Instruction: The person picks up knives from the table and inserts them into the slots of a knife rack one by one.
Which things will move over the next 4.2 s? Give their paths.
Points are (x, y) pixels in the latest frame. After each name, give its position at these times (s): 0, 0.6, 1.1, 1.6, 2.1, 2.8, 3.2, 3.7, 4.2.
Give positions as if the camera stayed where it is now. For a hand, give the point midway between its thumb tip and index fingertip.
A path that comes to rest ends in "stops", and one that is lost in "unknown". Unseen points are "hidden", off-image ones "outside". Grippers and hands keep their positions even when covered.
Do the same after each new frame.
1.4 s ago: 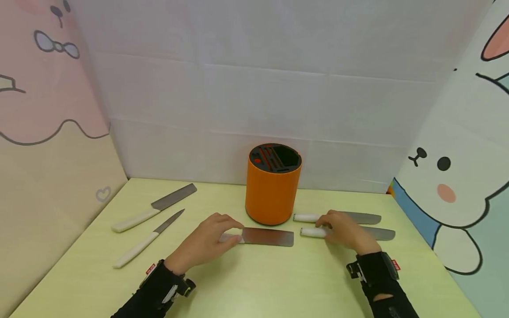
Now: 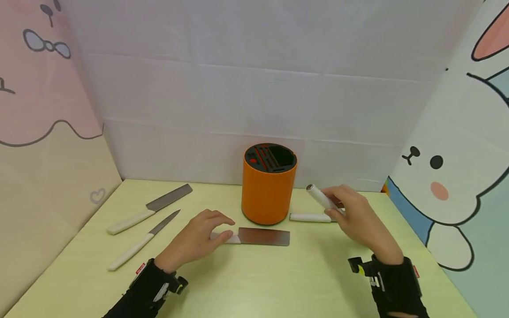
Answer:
white-handled kitchen knife: (338, 213) (313, 219) (286, 218) (283, 222) (278, 223) (279, 224) (277, 224) (281, 220) (285, 187)
left hand: (232, 231) (234, 231) (232, 229) (236, 221) (262, 181) (289, 169) (289, 174) (290, 168) (293, 126)
right hand: (322, 205) (304, 187) (290, 187) (286, 188) (280, 191) (281, 190) (280, 191) (284, 187) (313, 177)

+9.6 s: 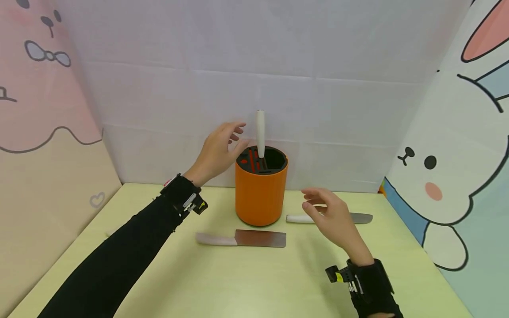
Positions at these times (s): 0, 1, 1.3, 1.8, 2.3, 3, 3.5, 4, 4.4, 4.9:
white-handled kitchen knife: (330, 218) (330, 218) (330, 218) (330, 218) (330, 218) (330, 218) (329, 217) (329, 218) (330, 216) (324, 209)
left hand: (245, 135) (218, 203) (216, 211) (215, 213) unknown
right hand: (302, 198) (307, 207) (308, 214) (305, 223) (308, 220) (307, 218) (307, 219) (306, 220) (308, 216) (307, 203)

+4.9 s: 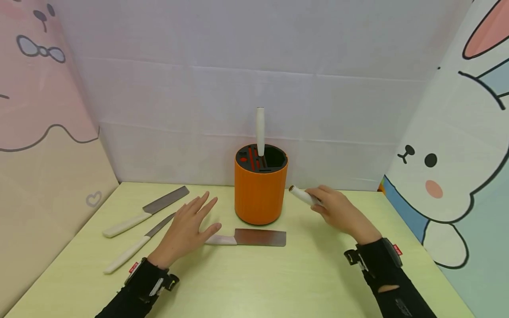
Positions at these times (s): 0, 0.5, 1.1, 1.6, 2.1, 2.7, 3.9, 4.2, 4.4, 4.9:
white-handled kitchen knife: (325, 208) (316, 205) (293, 210) (278, 213) (272, 217) stops
right hand: (307, 202) (302, 194) (290, 183) (280, 185) (273, 189) stops

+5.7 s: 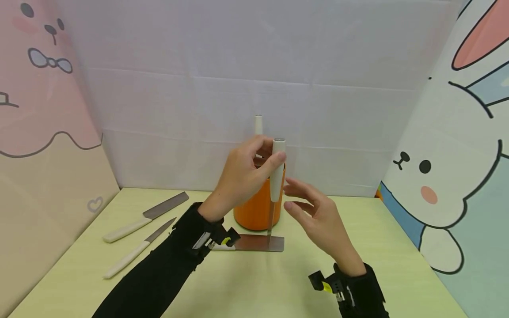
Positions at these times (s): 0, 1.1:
white-handled kitchen knife: (273, 207) (273, 140)
left hand: (281, 154) (284, 68)
right hand: (286, 193) (311, 206)

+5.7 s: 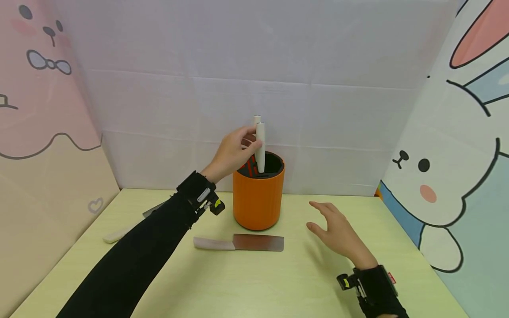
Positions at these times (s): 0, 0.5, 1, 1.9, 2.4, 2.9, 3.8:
left hand: (259, 137) (238, 155) (217, 187) (203, 215) (208, 227) (208, 241) (208, 247)
right hand: (308, 214) (309, 213) (307, 214) (310, 222) (306, 226) (304, 228) (302, 229)

